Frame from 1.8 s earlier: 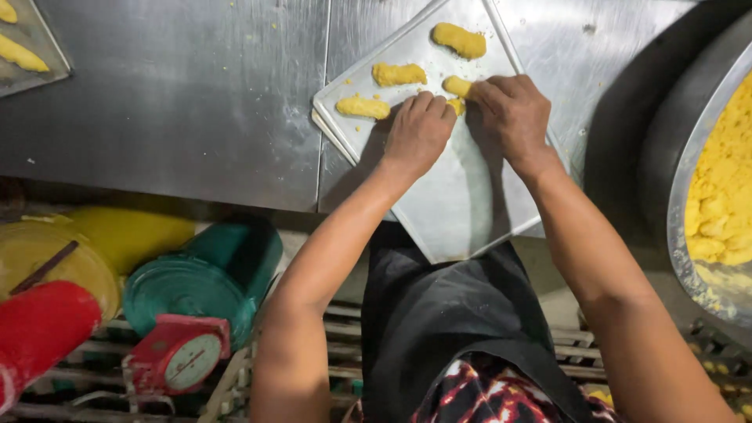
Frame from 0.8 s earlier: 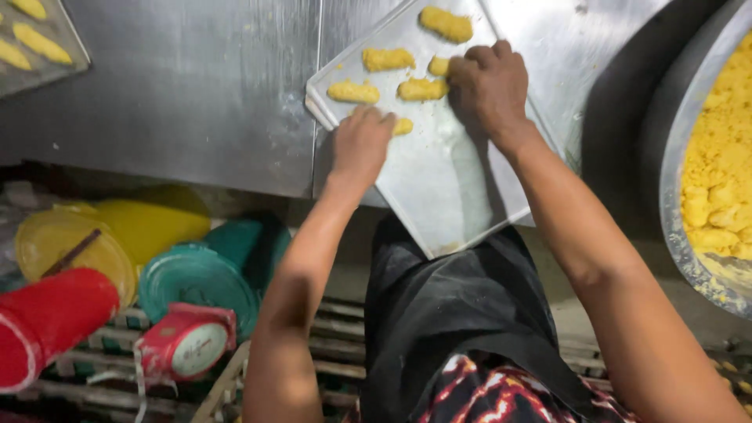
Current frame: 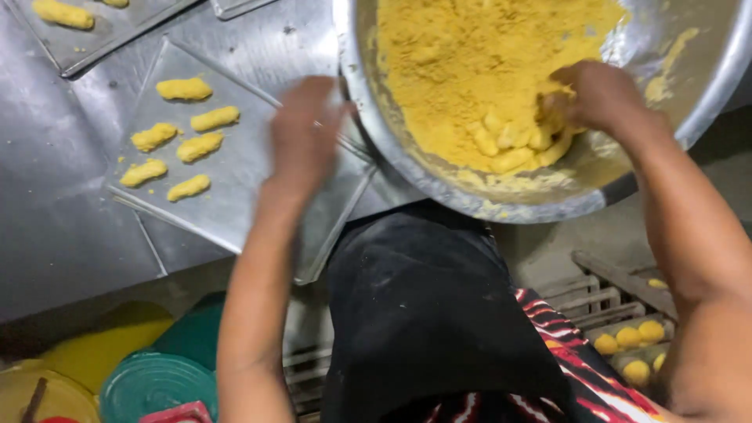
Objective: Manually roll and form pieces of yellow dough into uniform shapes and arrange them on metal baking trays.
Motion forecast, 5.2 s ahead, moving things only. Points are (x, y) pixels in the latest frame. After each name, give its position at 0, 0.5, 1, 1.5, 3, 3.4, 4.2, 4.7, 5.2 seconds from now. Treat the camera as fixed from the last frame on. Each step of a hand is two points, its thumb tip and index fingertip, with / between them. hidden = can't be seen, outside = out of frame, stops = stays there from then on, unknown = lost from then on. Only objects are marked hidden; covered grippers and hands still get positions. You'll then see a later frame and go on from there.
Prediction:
left hand: (350, 109)/(333, 84) (484, 147)/(494, 126) (463, 112)/(461, 87) (423, 69)/(423, 59) (450, 78)/(450, 68) (466, 69)/(469, 71) (516, 75)/(520, 58) (526, 69)/(511, 47) (525, 67)/(520, 57)
right hand: (550, 96)/(556, 76) (540, 166)/(520, 143) (610, 86)/(614, 54) (557, 155)/(557, 130) (563, 103)/(559, 73) (554, 110)/(560, 75) (560, 85)/(552, 66) (557, 66)/(549, 49) (559, 63)/(557, 44)

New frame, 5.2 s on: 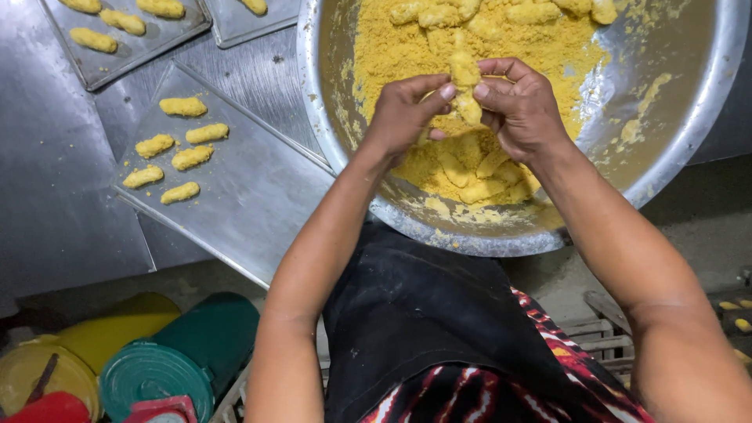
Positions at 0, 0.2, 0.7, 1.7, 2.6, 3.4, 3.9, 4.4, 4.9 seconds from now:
yellow dough roll: hidden hidden (395, 89) (389, 103) (235, 179) (206, 201) (178, 206) (196, 209) (196, 209)
yellow dough roll: hidden hidden hidden hidden (330, 115) (211, 174) stops
yellow dough roll: hidden hidden hidden hidden hidden hidden (221, 137) (235, 143) (235, 143)
yellow dough roll: hidden hidden hidden hidden hidden hidden hidden (138, 244) (160, 239)
left hand: (450, 92)/(452, 82) (457, 86)/(457, 81) (398, 88)/(399, 76) (394, 105)/(392, 94) (231, 196)/(218, 179) (175, 218)/(179, 212) (183, 232)/(184, 215) (199, 229)/(198, 226) (164, 199)/(169, 188)
right hand: (478, 90)/(481, 70) (466, 87)/(470, 76) (499, 119)/(493, 94) (512, 78)/(524, 64) (296, 146)/(294, 121) (201, 186)/(177, 177) (203, 159)/(190, 142) (221, 205)/(205, 198) (238, 201)/(215, 198)

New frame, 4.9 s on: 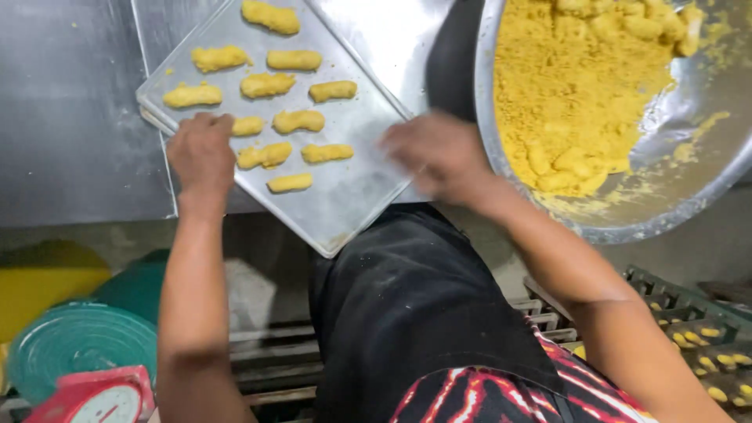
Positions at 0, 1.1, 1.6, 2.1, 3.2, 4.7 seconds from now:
yellow dough roll: (289, 182) (279, 192) (272, 180) stops
yellow dough roll: hidden (391, 114) (346, 116) stops
yellow dough roll: hidden hidden hidden hidden (615, 114) (363, 152)
yellow dough roll: hidden hidden hidden hidden (534, 92) (326, 201)
left hand: (220, 134)/(231, 122) (271, 194)/(261, 183) (274, 206)/(263, 190) (562, 132)/(538, 112) (579, 104)/(565, 89) (319, 201)/(315, 179)
right hand: (398, 157)/(387, 147) (368, 144)/(380, 107) (395, 126)/(397, 107) (613, 131)/(621, 135) (620, 129)/(622, 104) (367, 172)/(363, 138)

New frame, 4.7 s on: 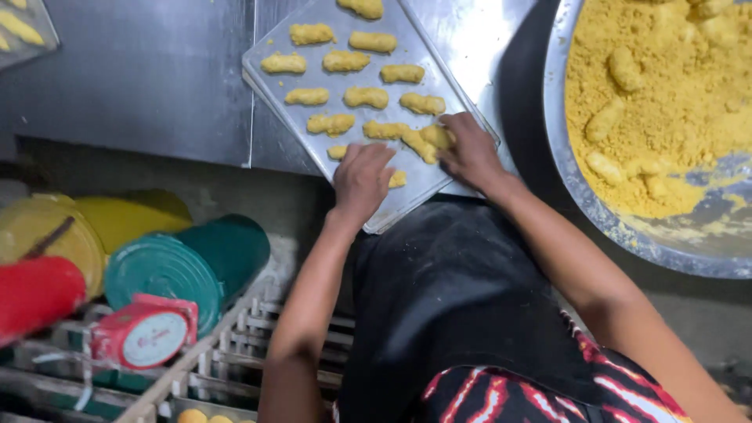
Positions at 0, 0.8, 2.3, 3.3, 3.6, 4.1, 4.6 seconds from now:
yellow dough roll: (438, 136) (464, 137) (458, 138) stops
left hand: (391, 170)/(392, 149) (403, 168)/(403, 151) (367, 194)/(366, 180) (564, 116)/(564, 75) outside outside (544, 148)/(537, 106)
right hand: (439, 154)/(442, 121) (465, 161)/(469, 144) (408, 194)/(403, 173) (568, 175)/(586, 145) outside outside outside

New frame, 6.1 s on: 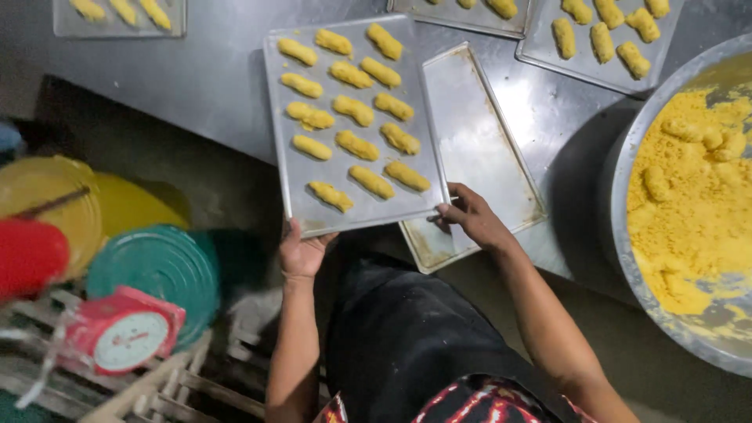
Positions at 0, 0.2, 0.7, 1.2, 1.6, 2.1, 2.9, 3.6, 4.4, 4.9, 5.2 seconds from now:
metal baking tray: (353, 123) (328, 79) outside outside stops
left hand: (295, 223)/(304, 200) (268, 177)/(278, 156) (252, 24)/(275, 22) (260, 24)/(274, 20) (312, 172)/(316, 171) (429, 162)/(428, 157) (693, 218)/(684, 192) (689, 200)/(671, 174) (659, 169)/(629, 158) (684, 154)/(634, 148) (674, 137)/(656, 154)
right hand: (441, 209)/(437, 195) (457, 206)/(454, 190) (492, 283)/(494, 274) (490, 296)/(495, 285) (502, 297)/(506, 285) (604, 316)/(606, 295) (746, 250)/outside (730, 234)/outside outside outside (714, 162)/(686, 163)

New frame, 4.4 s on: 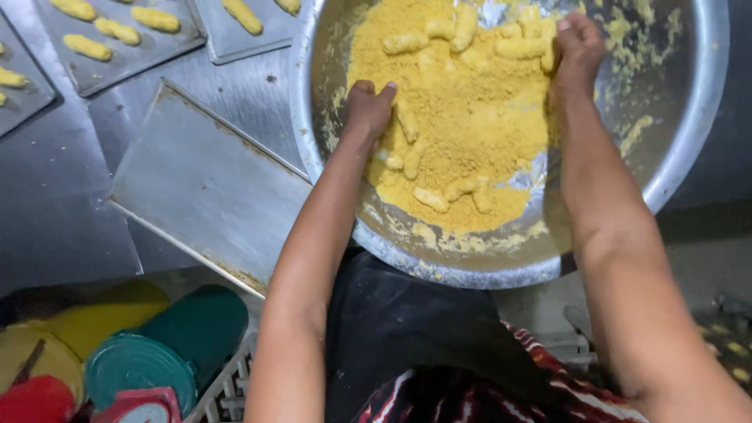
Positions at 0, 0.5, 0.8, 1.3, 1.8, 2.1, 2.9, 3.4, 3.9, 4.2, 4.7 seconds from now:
handful of yellow dough rolls: hidden hidden hidden hidden (400, 101) (390, 103) (412, 133) (432, 93) (419, 119) (272, 164) (141, 239)
handful of yellow dough rolls: hidden hidden hidden hidden (493, 124) (518, 96) (498, 125) (527, 108) (474, 120) (338, 146) (186, 195)
left hand: (393, 84)/(374, 84) (381, 66)/(365, 76) (359, 58)/(387, 68) (426, 116)/(394, 115) (409, 126)/(402, 97) (382, 111)/(383, 88) (402, 129)/(413, 121) (440, 106)/(427, 82) (428, 121)/(441, 95) (266, 174)/(285, 146) (140, 241)/(148, 231)
right hand: (561, 25)/(563, 16) (488, 7)/(478, 18) (401, 61)/(396, 70) (458, 112)/(467, 105) (490, 139)/(498, 119) (494, 108)/(498, 85) (491, 135)/(498, 116) (531, 103)/(516, 85) (468, 125)/(461, 87) (331, 158)/(325, 127) (173, 202)/(179, 190)

